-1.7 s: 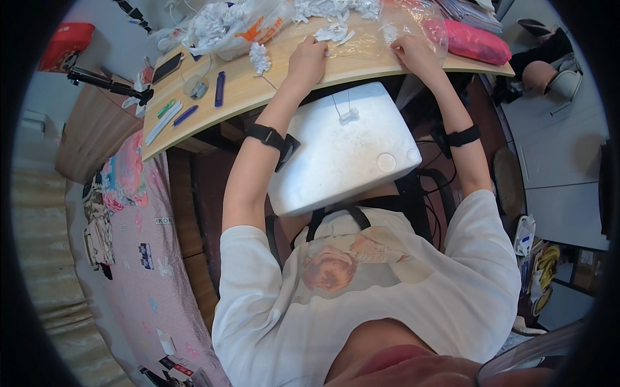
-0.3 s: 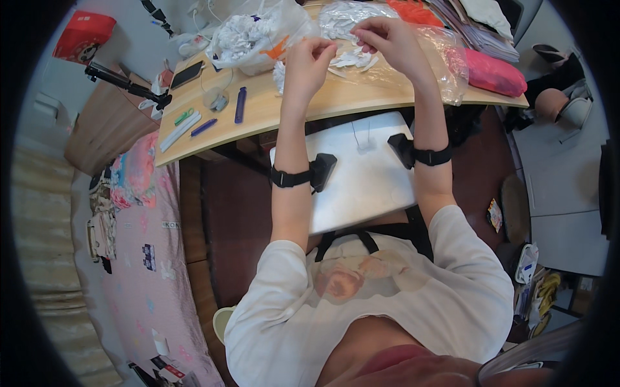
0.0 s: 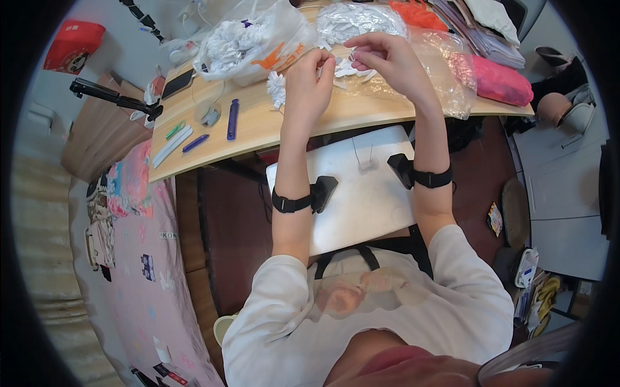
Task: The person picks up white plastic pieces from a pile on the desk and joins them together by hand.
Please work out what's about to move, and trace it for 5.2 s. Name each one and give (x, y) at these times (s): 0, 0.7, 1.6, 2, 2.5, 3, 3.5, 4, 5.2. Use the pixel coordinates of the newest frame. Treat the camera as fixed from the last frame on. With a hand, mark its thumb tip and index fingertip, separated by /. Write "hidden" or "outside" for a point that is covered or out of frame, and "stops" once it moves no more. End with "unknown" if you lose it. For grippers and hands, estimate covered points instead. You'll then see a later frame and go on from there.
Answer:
white plastic strip: (333, 56) (340, 60) (343, 59) (343, 61) (347, 54) (341, 52) (342, 51) (332, 53) (341, 56)
left hand: (332, 61)/(330, 62) (335, 62)/(334, 62) (341, 64)/(339, 61) (344, 65)/(339, 64) (338, 61)/(332, 63) (338, 57)/(338, 57) (342, 57)/(345, 57) (327, 52)/(333, 57) (332, 58)/(331, 59)
right hand: (356, 54)/(349, 50) (354, 58)/(348, 54) (351, 59)/(344, 54) (347, 64)/(343, 59) (361, 52)/(359, 44) (347, 57)/(343, 48) (348, 54)/(349, 47) (339, 59)/(340, 51) (352, 56)/(355, 49)

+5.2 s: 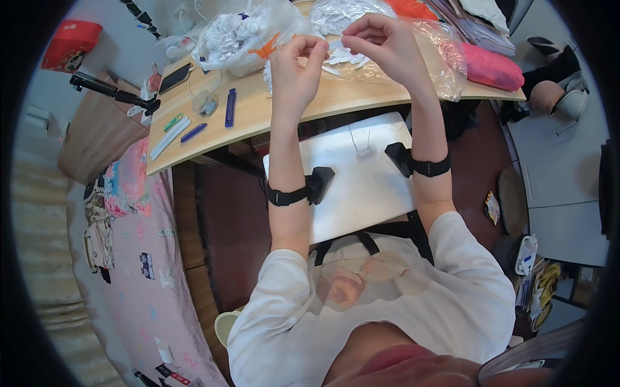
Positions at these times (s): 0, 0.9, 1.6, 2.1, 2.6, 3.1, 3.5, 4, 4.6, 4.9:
white plastic strip: (334, 43) (364, 101) (365, 114) (364, 132) (364, 138) (364, 138) (364, 138) hidden hidden hidden
white plastic strip: hidden hidden hidden hidden hidden hidden hidden (350, 26) (341, 45) (339, 44)
small white plastic piece: hidden hidden hidden hidden hidden hidden hidden (387, 23) (357, 32) (353, 34)
left hand: (326, 45)/(325, 46) (358, 99)/(350, 103) (358, 113)/(351, 116) (359, 136)/(352, 138) (346, 103)/(343, 101) (328, 72)/(333, 63) (331, 70)/(332, 69) (346, 30)/(345, 27) (339, 50)/(340, 45) (335, 48)/(339, 46)
right hand: (345, 41)/(348, 35) (374, 99)/(376, 98) (373, 112)/(374, 112) (375, 135)/(375, 133) (399, 94)/(399, 92) (419, 73)/(417, 70) (419, 76)/(420, 73) (391, 23)/(388, 20) (362, 32)/(354, 25) (359, 32)/(352, 26)

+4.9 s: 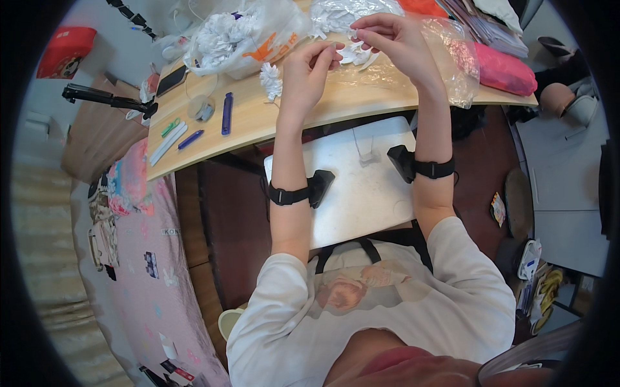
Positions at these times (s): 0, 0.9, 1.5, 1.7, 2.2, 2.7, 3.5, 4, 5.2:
white plastic strip: (340, 46) (346, 46) (346, 47) (345, 49) (352, 47) (343, 48) (338, 46) (345, 44) (323, 65)
small white plastic piece: (355, 35) (353, 45) (349, 48) hidden hidden hidden hidden hidden hidden
left hand: (335, 50)/(340, 48) (343, 52)/(344, 51) (345, 54)/(344, 50) (346, 55)/(342, 51) (346, 57)/(345, 58) (343, 52)/(339, 53) (342, 53)/(337, 52) (339, 51)/(338, 52) (320, 75)/(322, 77)
right hand: (362, 34)/(354, 26) (358, 42)/(349, 37) (354, 46)/(345, 42) (351, 48)/(343, 43) (361, 45)/(355, 38) (350, 47)/(344, 40) (345, 48)/(341, 41) (355, 40)/(348, 33) (337, 62)/(332, 55)

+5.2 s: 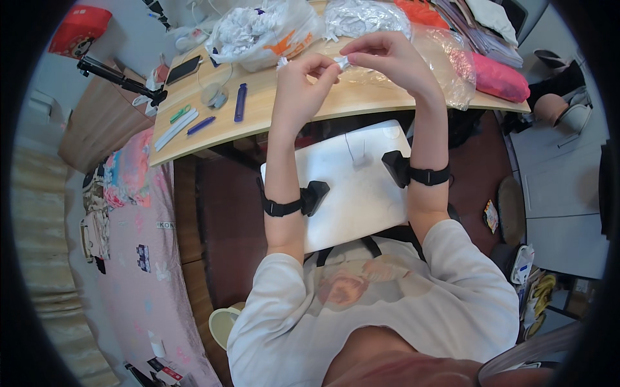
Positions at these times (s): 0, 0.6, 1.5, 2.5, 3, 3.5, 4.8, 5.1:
white plastic strip: (342, 61) (369, 76) (371, 127) (365, 131) (366, 147) stops
left hand: (339, 69)/(340, 72) (361, 80)/(355, 85) (362, 130)/(357, 134) (358, 133)/(355, 141) (359, 153)/(353, 156) (342, 86)/(338, 82) (372, 81)/(365, 77) (370, 73)/(365, 71)
right hand: (355, 59)/(350, 53) (380, 74)/(374, 66) (380, 125)/(376, 121) (374, 125)/(371, 126) (375, 145)/(374, 144) (425, 82)/(426, 79) (417, 78)/(418, 78) (416, 78)/(417, 75)

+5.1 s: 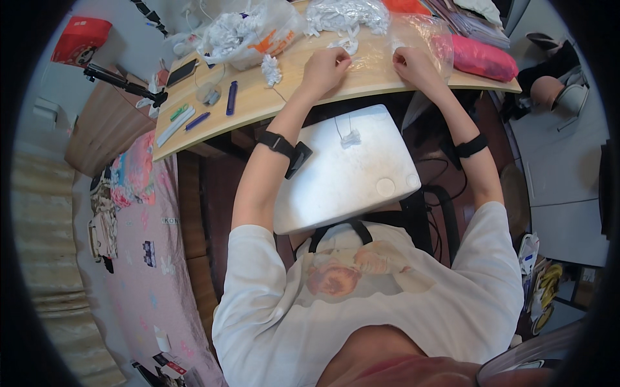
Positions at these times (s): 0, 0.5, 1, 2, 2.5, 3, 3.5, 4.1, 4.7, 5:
white plastic strip: (349, 60) (334, 53) (315, 45) (317, 45) (320, 45) (322, 45) (323, 45) (324, 40) stops
small white plastic piece: hidden hidden (330, 29) (329, 40) (326, 42) (325, 42) (325, 44) hidden hidden hidden
left hand: (350, 62)/(346, 60) (325, 23)/(328, 29) (312, 48)/(314, 52) (311, 46)/(313, 47) (315, 47)/(317, 47) (317, 47)/(319, 47) (321, 49)/(320, 50) (313, 45)/(315, 50) (316, 44)/(323, 45) (317, 42)/(324, 44)
right hand: (397, 63)/(397, 60) outside (334, 29)/(327, 25) (332, 40)/(327, 36) (329, 40)/(324, 37) (328, 41)/(323, 38) (325, 44)/(320, 42) (337, 35)/(334, 33) (325, 41)/(324, 38) (324, 41)/(324, 38)

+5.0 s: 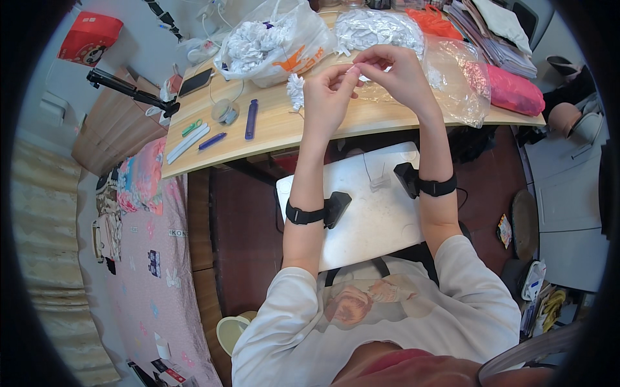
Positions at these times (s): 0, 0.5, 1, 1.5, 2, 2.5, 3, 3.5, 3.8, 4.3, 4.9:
white plastic strip: (355, 66) (355, 68) (358, 68) (368, 79) (380, 138) (379, 143) (379, 143) (376, 152) (378, 159) (378, 164) (379, 167)
left hand: (352, 68)/(359, 69) (346, 71)/(352, 71) (349, 70)/(355, 72) (358, 83)/(355, 88) (371, 143)/(365, 150) (370, 145)/(366, 153) (368, 145)/(365, 153) (368, 160)/(366, 165) (371, 171)/(367, 175) (370, 169)/(364, 173) (371, 169)/(362, 173)
right hand: (360, 67)/(359, 62) (365, 63)/(363, 58) (369, 66)/(361, 59) (379, 78)/(374, 72) (391, 141)/(388, 137) (390, 144)/(388, 141) (388, 144)/(386, 143) (389, 156)/(386, 154) (390, 159)/(388, 159) (388, 164)/(385, 162) (388, 166)/(389, 165)

